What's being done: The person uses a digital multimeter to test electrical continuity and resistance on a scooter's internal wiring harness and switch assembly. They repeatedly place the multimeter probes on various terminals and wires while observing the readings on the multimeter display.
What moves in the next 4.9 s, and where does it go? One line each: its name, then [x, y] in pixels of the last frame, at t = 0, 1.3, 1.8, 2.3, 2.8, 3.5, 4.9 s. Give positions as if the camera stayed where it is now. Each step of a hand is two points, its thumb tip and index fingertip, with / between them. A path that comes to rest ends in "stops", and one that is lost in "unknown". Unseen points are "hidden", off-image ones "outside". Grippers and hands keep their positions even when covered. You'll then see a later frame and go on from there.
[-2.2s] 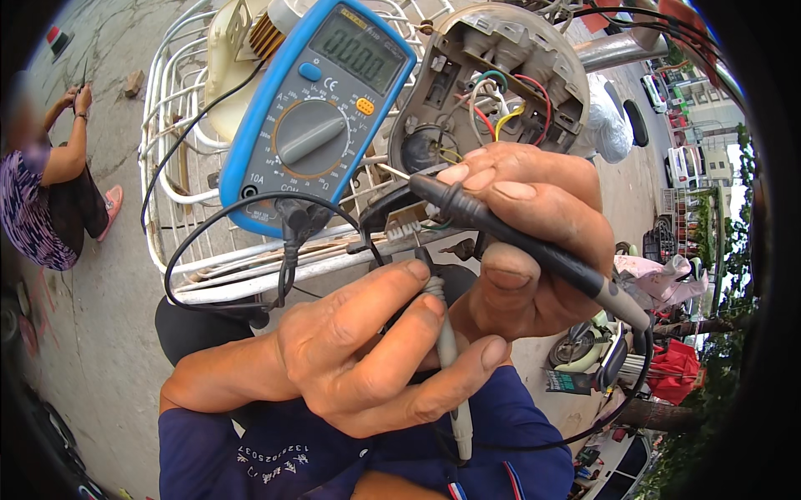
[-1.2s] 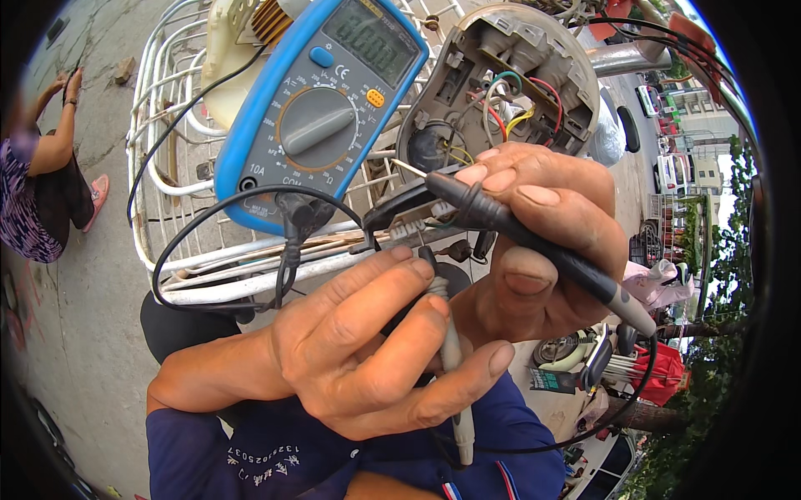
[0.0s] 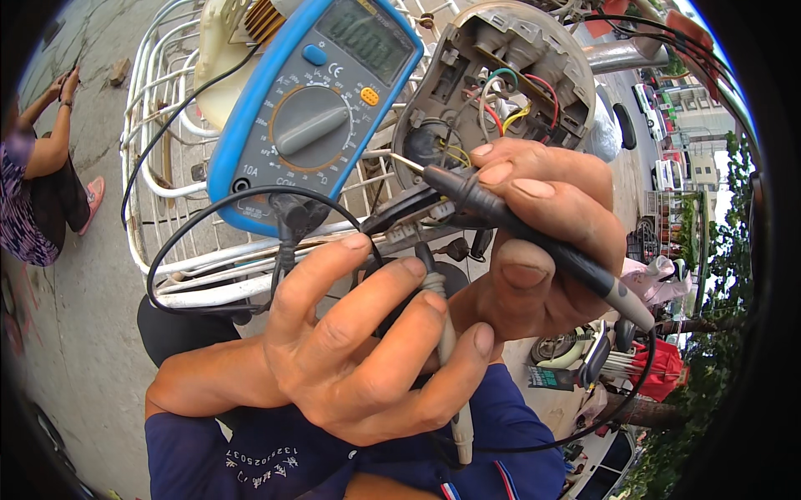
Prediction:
black multimeter probe: [538, 240] [554, 227] [550, 232] [546, 231] [546, 232] [565, 261] [542, 269]
round black cover with circuit board: [413, 210] [424, 196] [422, 199] [424, 200] [425, 196] [435, 199] [428, 203]
left hand: [445, 320]/[487, 339] [449, 303]/[489, 324] [451, 305]/[487, 323] [457, 319]/[493, 332] stops
right hand: [516, 313]/[526, 181] [518, 279]/[532, 163] [523, 284]/[539, 169] [528, 278]/[546, 169] [573, 303]/[574, 175] [588, 309]/[550, 223] [479, 262]/[503, 222]

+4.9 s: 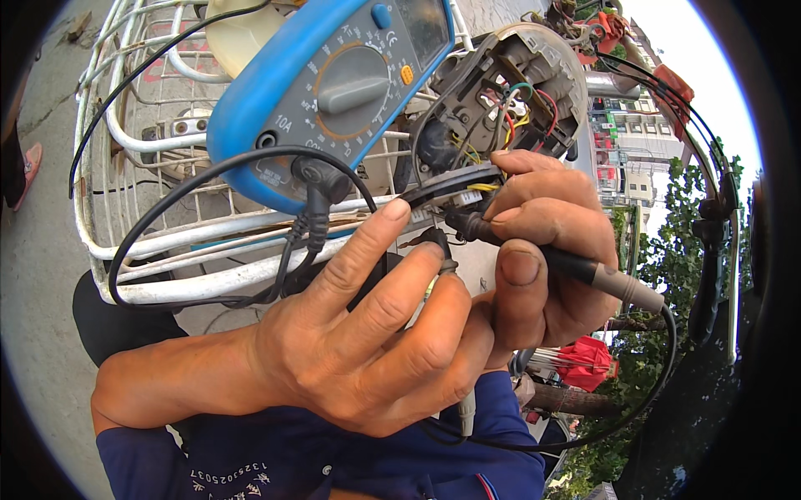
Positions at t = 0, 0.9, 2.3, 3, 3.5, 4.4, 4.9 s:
black multimeter probe: [553, 259] [552, 268] [566, 269] [582, 234] [574, 236] stops
grey multimeter probe: hidden [449, 330] [438, 326] [449, 341] [439, 369] [366, 401] [380, 385]
round black cover with circuit board: [448, 191] [454, 195] [457, 191] [458, 194] [467, 206] [486, 214] [484, 209]
right hand: [500, 250]/[516, 216] [481, 240]/[508, 222] [506, 257]/[527, 223] [592, 274]/[588, 183] [577, 256]/[564, 178] [571, 241]/[579, 170] [561, 250]/[574, 173]

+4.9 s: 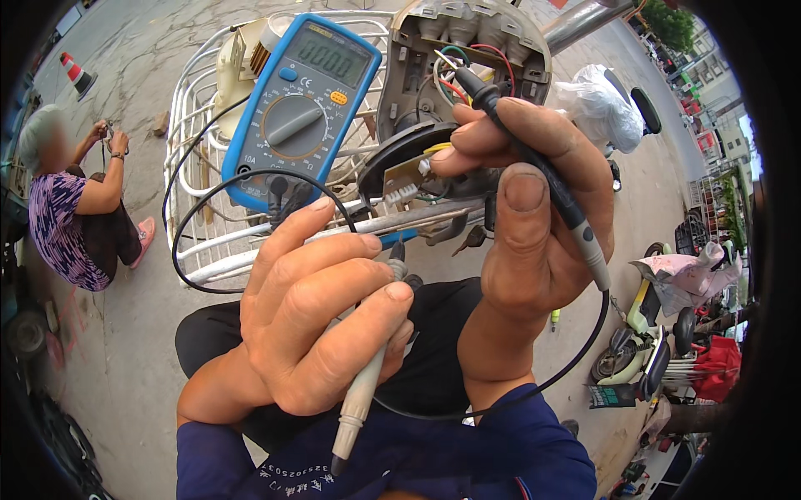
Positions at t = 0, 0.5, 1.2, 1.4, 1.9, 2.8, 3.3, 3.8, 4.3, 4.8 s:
black multimeter probe: [541, 162] [558, 168] [626, 270] [609, 252] [525, 246] [514, 243] [483, 240] [494, 234] [490, 250] [477, 255]
grey multimeter probe: [369, 362] [344, 378] [303, 277] [307, 247] [275, 278] [245, 275] [249, 277] [250, 271] stops
round black cover with circuit board: [407, 166] [416, 169] [398, 154] [391, 151] [368, 152] [359, 144] [356, 146] [355, 142] [362, 142] [364, 139]
left hand: [401, 308]/[403, 285] [393, 323]/[391, 307] [356, 236]/[327, 208] [348, 217]/[330, 206] [336, 225]/[330, 226] [306, 221]/[323, 223] [303, 218]/[312, 234] [296, 219]/[310, 216] [303, 215]/[309, 226] [308, 213]/[312, 223]
right hand: [526, 179]/[516, 93] [552, 195]/[537, 95] [586, 256]/[601, 227] [556, 234]/[606, 212] [455, 245]/[518, 227] [442, 231]/[495, 237] [416, 221]/[473, 223] [418, 215]/[484, 216] [415, 235]/[479, 244] [403, 249]/[464, 259]

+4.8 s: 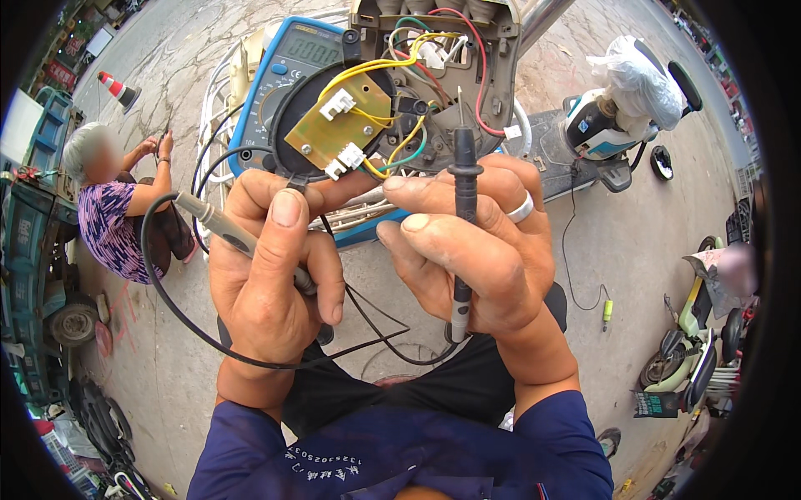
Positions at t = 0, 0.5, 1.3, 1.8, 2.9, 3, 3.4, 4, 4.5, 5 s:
black multimeter probe: [464, 231] [470, 227] [443, 224] [429, 228] [422, 224] stops
grey multimeter probe: [238, 237] [248, 239] [271, 243] [269, 244] [265, 240] stops
round black cover with circuit board: [333, 121] [342, 121] [347, 134] [341, 138] [338, 136] [337, 137] stops
left hand: [281, 191]/[295, 201] [292, 191]/[305, 205] [296, 196]/[308, 215] [299, 198]/[307, 210] [290, 196]/[303, 212] stops
right hand: [397, 228]/[431, 230] [396, 227]/[434, 226] [393, 231]/[418, 222] [382, 232]/[403, 223] [382, 233]/[398, 219] [381, 234]/[398, 220] [378, 238]/[395, 222] [377, 239]/[393, 227] stops

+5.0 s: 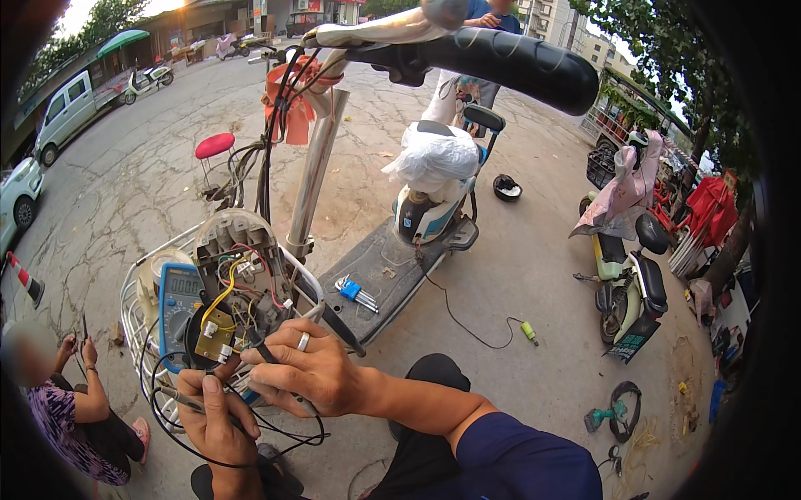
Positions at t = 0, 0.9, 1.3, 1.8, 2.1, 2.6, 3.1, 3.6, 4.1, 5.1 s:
black multimeter probe: [278, 367] [277, 369] [276, 368] [315, 340] [313, 333] [326, 331] [353, 328] [348, 370] [353, 397] [374, 418]
grey multimeter probe: [196, 404] [194, 406] [195, 404] [187, 398] [186, 402] [195, 411] [207, 450] [302, 450] [301, 440] [336, 428]
left hand: [203, 376]/[211, 382] [202, 376]/[209, 381] [201, 376]/[211, 380] [202, 371]/[212, 376] [201, 374]/[212, 378] [213, 381]/[221, 389] [230, 418]/[226, 424] [324, 425]/[305, 428] [314, 417]/[299, 420] [336, 432]/[337, 404]
right hand: [262, 386]/[258, 371] [262, 386]/[259, 372] [262, 385]/[260, 371] [280, 347]/[285, 339] [282, 337]/[284, 330] [287, 337]/[293, 330] [311, 329]/[324, 319] [315, 372]/[321, 360] [325, 405]/[321, 397] [355, 435]/[360, 424]

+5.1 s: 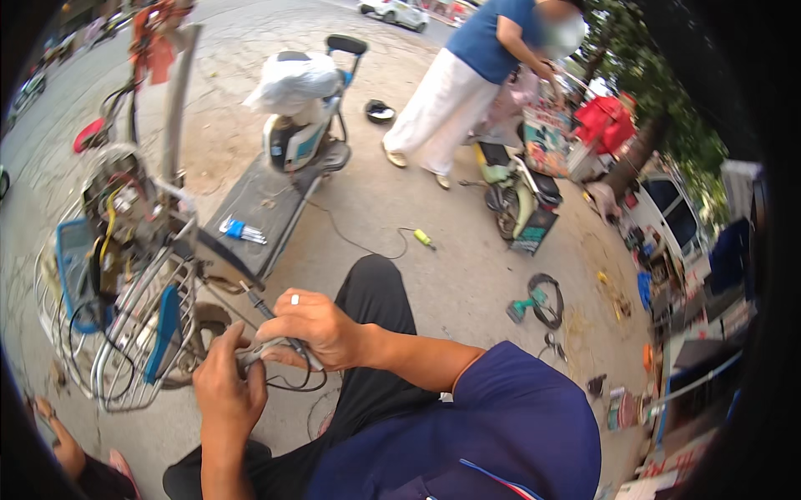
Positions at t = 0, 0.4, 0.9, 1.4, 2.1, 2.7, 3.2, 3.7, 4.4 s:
black multimeter probe: [278, 327] [318, 321] [306, 317] [284, 317] [257, 368] [249, 376] [230, 379] [226, 375] [246, 208]
grey multimeter probe: [250, 355] [268, 346] [247, 356] [253, 373] [233, 369] [232, 378] [210, 386] [209, 381] [227, 219]
left hand: [253, 361]/[242, 326] [243, 363]/[238, 348] [220, 374]/[216, 359] [243, 381]/[240, 367] [229, 365]/[216, 353] [236, 373]/[226, 358] [194, 379]/[184, 370] [196, 377]/[182, 356] [172, 405]/[132, 342]
right hand: [268, 353]/[266, 336] [295, 338]/[300, 324] [296, 322]/[289, 309] [283, 357]/[266, 328] [263, 385]/[229, 348] [269, 398]/[232, 348] [263, 393]/[245, 371] [263, 396]/[255, 381] [265, 263]/[264, 273]

